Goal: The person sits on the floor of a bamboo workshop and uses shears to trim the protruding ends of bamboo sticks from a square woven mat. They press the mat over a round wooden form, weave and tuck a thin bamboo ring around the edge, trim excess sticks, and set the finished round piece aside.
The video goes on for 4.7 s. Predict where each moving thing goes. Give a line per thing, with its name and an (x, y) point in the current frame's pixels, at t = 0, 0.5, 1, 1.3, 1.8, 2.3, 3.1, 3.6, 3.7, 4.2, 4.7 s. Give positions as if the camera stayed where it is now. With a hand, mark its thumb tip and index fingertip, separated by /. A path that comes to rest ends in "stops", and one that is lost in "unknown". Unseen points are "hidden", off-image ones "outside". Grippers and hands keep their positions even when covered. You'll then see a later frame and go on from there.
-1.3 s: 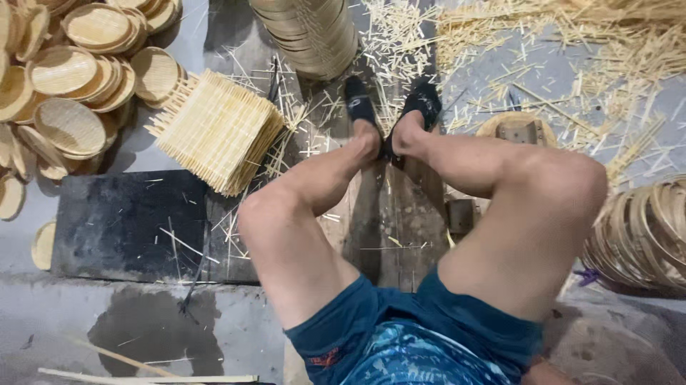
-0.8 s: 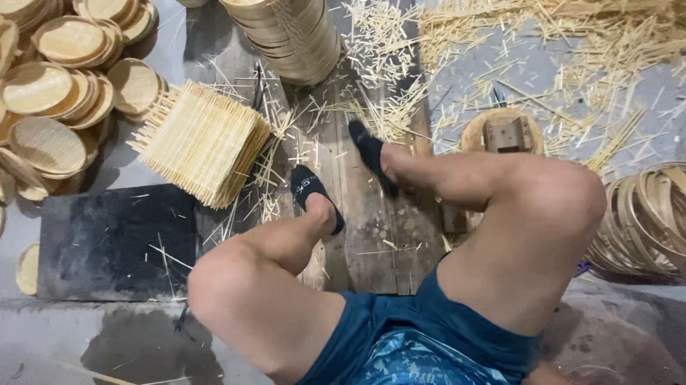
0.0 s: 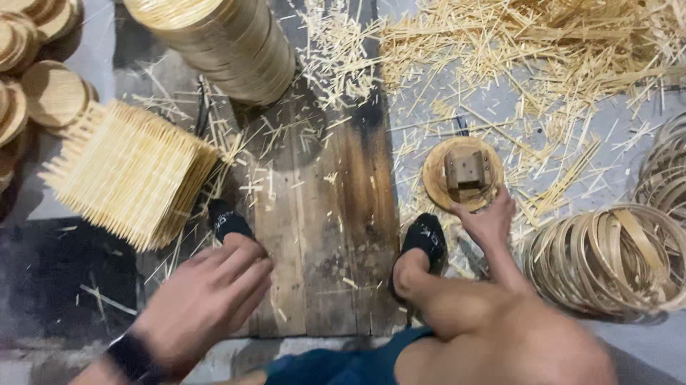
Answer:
round wooden form: (463, 174) (401, 174) (355, 174) (355, 174) (355, 174) (355, 174) (355, 174) hidden hidden hidden hidden
square woven bamboo mat: (120, 171) (120, 171) (120, 171) (120, 171) (143, 157) (146, 162) (115, 132) (355, 173) (358, 175) (356, 185) (338, 190)
square woven bamboo mat: hidden hidden hidden hidden hidden hidden (182, 173) (197, 178) stops
left hand: (257, 295)/(266, 266) (354, 169)/(354, 165) (286, 164)/(268, 147) (182, 189)/(157, 178) (218, 201)/(176, 168) (209, 207)/(184, 182) (126, 157)/(134, 136) (353, 237)/(369, 212) (356, 239)/(362, 219) (316, 194)/(309, 190) (293, 196)/(269, 185)
right hand: (456, 208)/(502, 188) (442, 175)/(422, 170) (405, 178)/(405, 190) (439, 194)/(438, 197) (421, 202)/(423, 204) (418, 202)/(422, 204) (422, 197)/(424, 201) (395, 180)/(399, 172) (397, 183)/(401, 175) (394, 195)/(398, 188) (609, 263)/(644, 260)

